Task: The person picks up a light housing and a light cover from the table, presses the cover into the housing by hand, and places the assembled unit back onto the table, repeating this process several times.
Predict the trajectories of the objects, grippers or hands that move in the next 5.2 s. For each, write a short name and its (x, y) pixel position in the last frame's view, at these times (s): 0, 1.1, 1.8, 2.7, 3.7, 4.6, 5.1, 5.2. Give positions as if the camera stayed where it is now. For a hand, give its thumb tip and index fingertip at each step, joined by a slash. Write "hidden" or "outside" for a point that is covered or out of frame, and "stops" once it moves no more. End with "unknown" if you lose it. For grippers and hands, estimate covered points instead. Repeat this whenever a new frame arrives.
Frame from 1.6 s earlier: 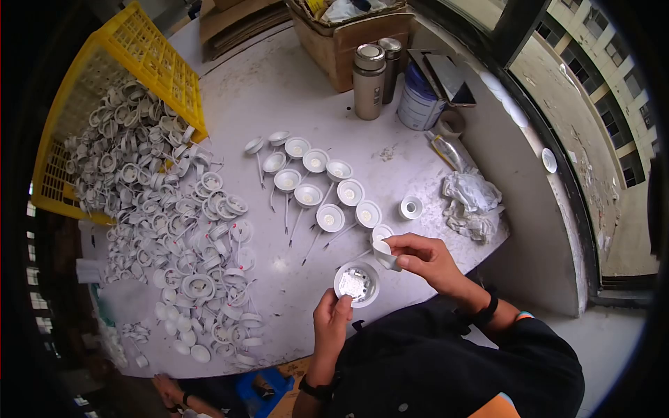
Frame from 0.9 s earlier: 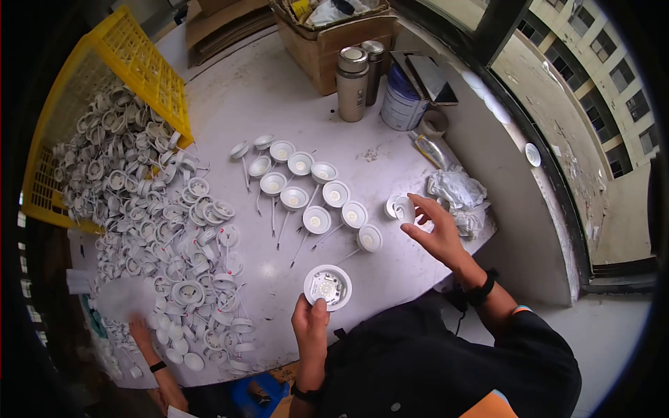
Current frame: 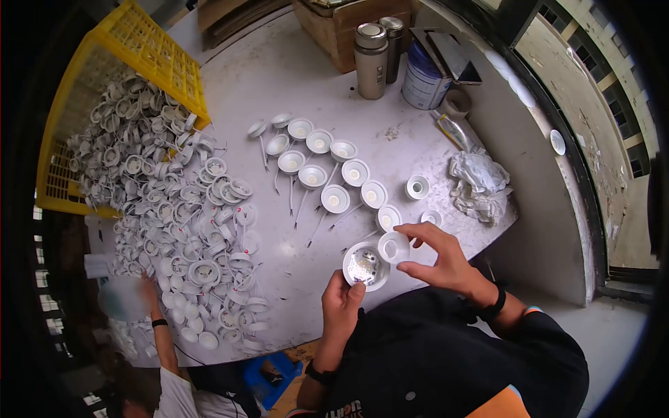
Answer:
round white light housing with wire: (366, 265) (366, 278) (363, 277) (353, 232) (361, 223) stops
round white light housing with wire: hidden hidden hidden hidden (240, 294) (358, 286) (352, 269) (352, 270)
white conical light cover: (393, 247) (367, 277) (364, 276) (353, 232) (361, 223) stops
left hand: (360, 281)/(359, 274) (362, 283)/(355, 278) (359, 283)/(353, 275) (348, 238)/(345, 238) (256, 308)/(250, 299) (362, 304)/(345, 283) (349, 284)/(351, 280) (347, 284)/(351, 279)
right hand: (401, 268)/(400, 230) (374, 272)/(360, 252) (374, 271)/(356, 251) (382, 248)/(380, 224) (374, 274)/(365, 262) (358, 288)/(353, 281) (429, 233)/(433, 211) (432, 232)/(433, 213)

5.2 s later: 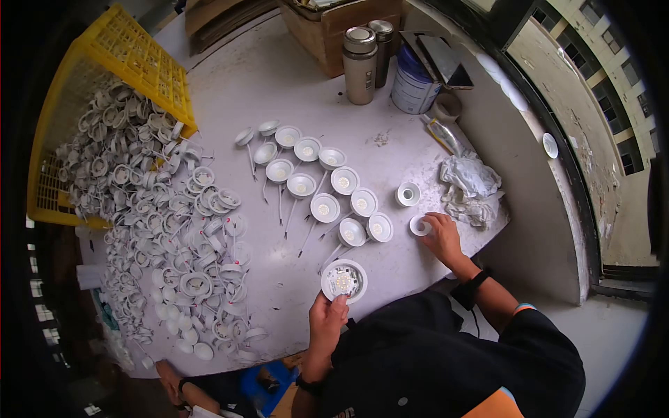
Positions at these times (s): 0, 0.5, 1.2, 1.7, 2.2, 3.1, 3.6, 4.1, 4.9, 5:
round white light housing with wire: (344, 281) (336, 284) (352, 287) (357, 293) (363, 294) (367, 290) (381, 275) (395, 252) stops
round white light housing with wire: hidden hidden hidden hidden hidden hidden hidden hidden (294, 322) (311, 319)
white conical light cover: (420, 225) (416, 229) (363, 273) (357, 293) (363, 293) (367, 289) (381, 275) (397, 251) stops
left hand: (339, 296)/(343, 290) (332, 299)/(338, 292) (343, 299)/(353, 289) (351, 308)/(353, 289) (359, 306)/(355, 291) (363, 299)/(353, 290) (373, 283)/(370, 278) (383, 252)/(371, 251) (285, 321)/(280, 321) (300, 317)/(294, 315)
right hand: (424, 238)/(424, 219) (423, 238)/(422, 234) (383, 283)/(374, 279) (375, 282)/(363, 257) (370, 288)/(356, 268) (374, 287)/(361, 271) (388, 273)/(380, 264) (419, 241)/(415, 235) (347, 298)/(341, 289) (340, 313)/(332, 300)

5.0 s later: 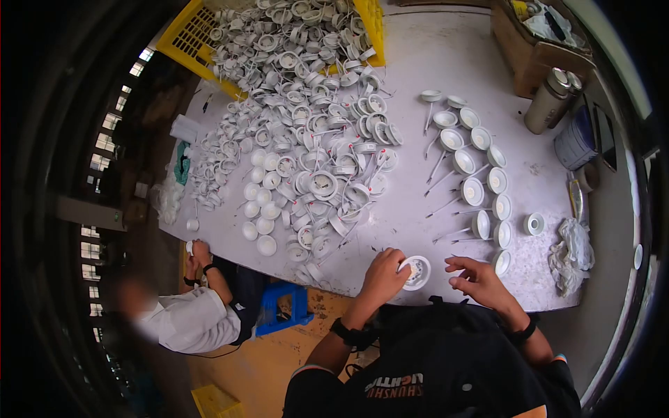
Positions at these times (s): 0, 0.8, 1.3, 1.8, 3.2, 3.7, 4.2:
round white light housing with wire: (414, 273) (482, 272) (478, 262) (468, 260) (486, 255) (492, 272) (490, 269)
white conical light cover: hidden (541, 221) (541, 221) (537, 223) (504, 258) (491, 271) (488, 269)
left hand: (407, 265)/(402, 261) (468, 282)/(465, 277) (468, 266)/(470, 265) (459, 263)/(462, 259) (468, 259)/(473, 259) (478, 277)/(476, 272) (479, 269)/(472, 266)
right hand: (453, 278)/(451, 264) (471, 276)/(469, 266) (505, 249)/(499, 239) (529, 238)/(544, 215) (494, 281)/(512, 239) (494, 276)/(499, 245) (494, 270)/(493, 246)

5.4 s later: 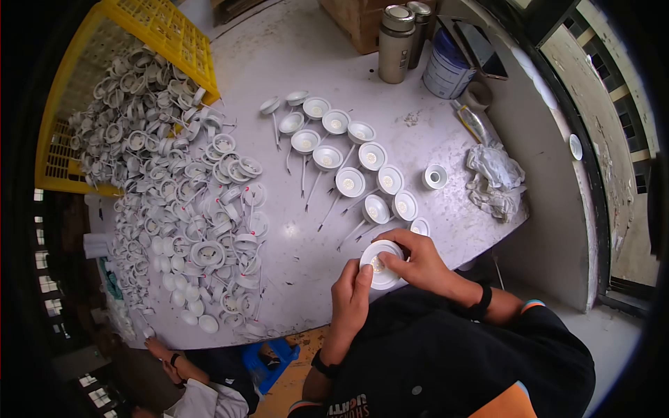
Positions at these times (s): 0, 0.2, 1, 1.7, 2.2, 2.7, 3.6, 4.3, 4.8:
round white light housing with wire: (383, 264) (383, 259) (319, 192) stops
round white light housing with wire: hidden hidden hidden (264, 328) (321, 306) (370, 306) (374, 267) (372, 258) (368, 260)
white conical light cover: (383, 264) (383, 259) (319, 192) stops
left hand: (365, 265)/(370, 268) (373, 269)/(373, 263) (315, 198)/(302, 199) (272, 327)/(271, 331) (341, 314)/(329, 316) (356, 317)/(357, 308) (362, 278)/(369, 279) (359, 270)/(367, 270) (354, 270)/(365, 272)
right hand: (383, 257)/(376, 240) (384, 253)/(380, 241) (383, 251)/(376, 236) (377, 283)/(367, 272) (325, 307)/(310, 292) (363, 298)/(347, 286) (390, 243)/(380, 222) (436, 186)/(443, 164) (436, 187)/(442, 168)

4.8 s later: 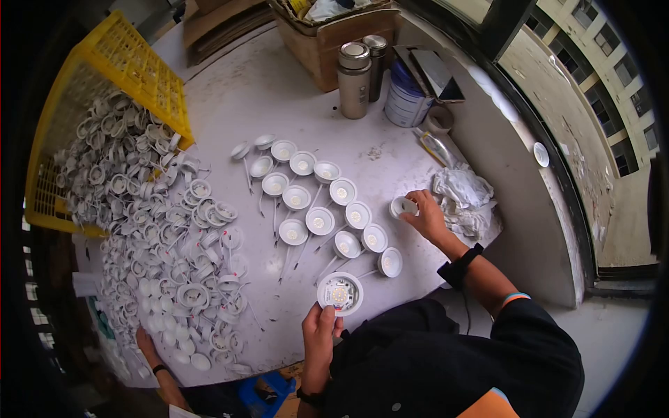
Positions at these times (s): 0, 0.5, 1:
round white light housing with wire: (340, 294) (337, 295) (341, 308)
white conical light cover: (405, 207) (406, 210) (351, 302)
left hand: (327, 304)/(339, 305) (327, 307)/(337, 307) (341, 324)/(336, 311)
right hand: (403, 217)/(407, 197) (415, 201)/(415, 203) (354, 294)/(361, 289)

